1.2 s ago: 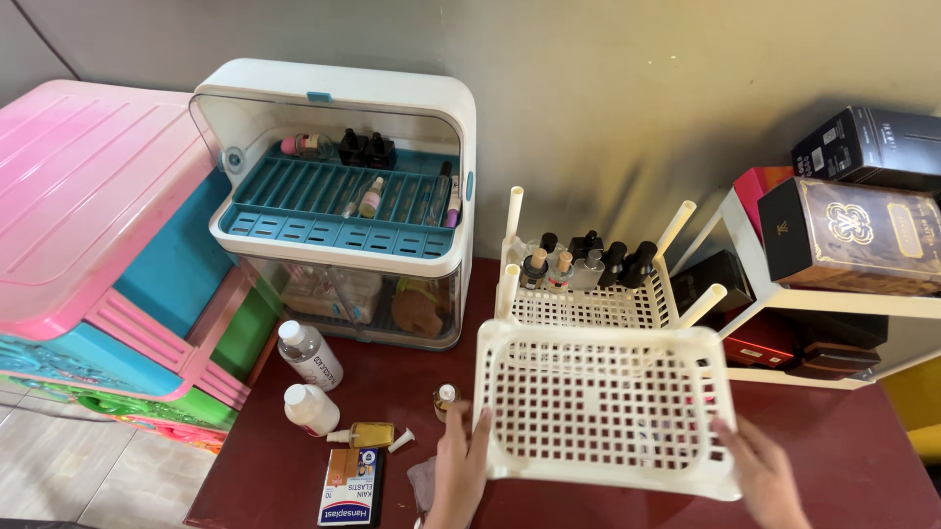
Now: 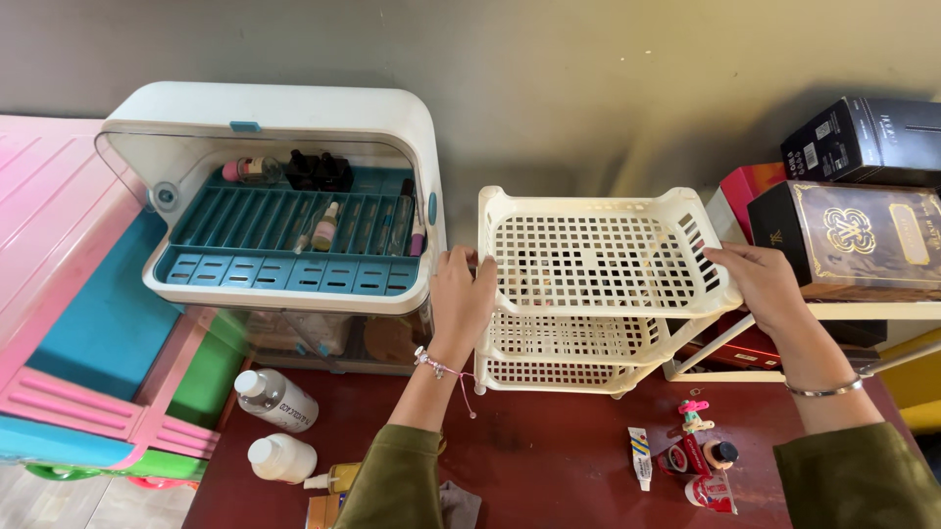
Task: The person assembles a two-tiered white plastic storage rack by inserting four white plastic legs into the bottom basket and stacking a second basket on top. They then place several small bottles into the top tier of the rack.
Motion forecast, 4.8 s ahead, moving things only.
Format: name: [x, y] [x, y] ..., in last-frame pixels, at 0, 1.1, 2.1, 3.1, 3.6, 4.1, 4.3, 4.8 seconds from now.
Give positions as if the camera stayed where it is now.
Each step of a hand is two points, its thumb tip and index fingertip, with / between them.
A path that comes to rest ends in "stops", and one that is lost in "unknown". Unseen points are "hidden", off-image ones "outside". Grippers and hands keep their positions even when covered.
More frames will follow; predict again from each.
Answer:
left hand: [490, 262]/[477, 259] [486, 261]/[478, 261] [491, 242]/[467, 229] [516, 197]/[491, 166] stops
right hand: [712, 253]/[701, 249] [702, 243]/[702, 258] [700, 252]/[705, 242] [708, 233]/[717, 238] [686, 188]/[674, 214] [689, 186]/[689, 217] [693, 173]/[708, 183] [688, 229]/[700, 192]

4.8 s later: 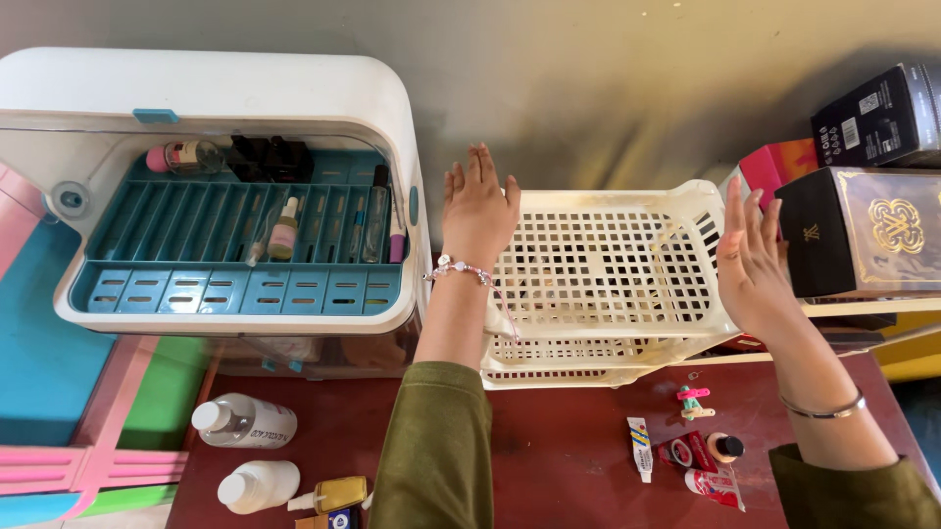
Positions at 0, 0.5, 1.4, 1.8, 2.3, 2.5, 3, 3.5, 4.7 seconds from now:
clear bottle with white cap: [246, 422] [246, 422] [246, 422] [246, 422] [246, 422] [246, 422] [246, 422] [255, 420] [433, 442]
left hand: [508, 179]/[478, 146] [541, 224]/[493, 181] [538, 231]/[499, 179] [526, 248]/[505, 205] [516, 332]/[496, 282] [502, 366]/[496, 309] outside/[263, 503] [242, 476]/[176, 461] outside/[331, 515]
right hand: [726, 235]/[735, 183] [696, 238]/[716, 186] [698, 238]/[715, 186] [780, 240]/[773, 214] [763, 312]/[759, 268] [767, 323]/[773, 278] [551, 452]/[555, 432] [425, 478]/[426, 438] outside/[423, 453]

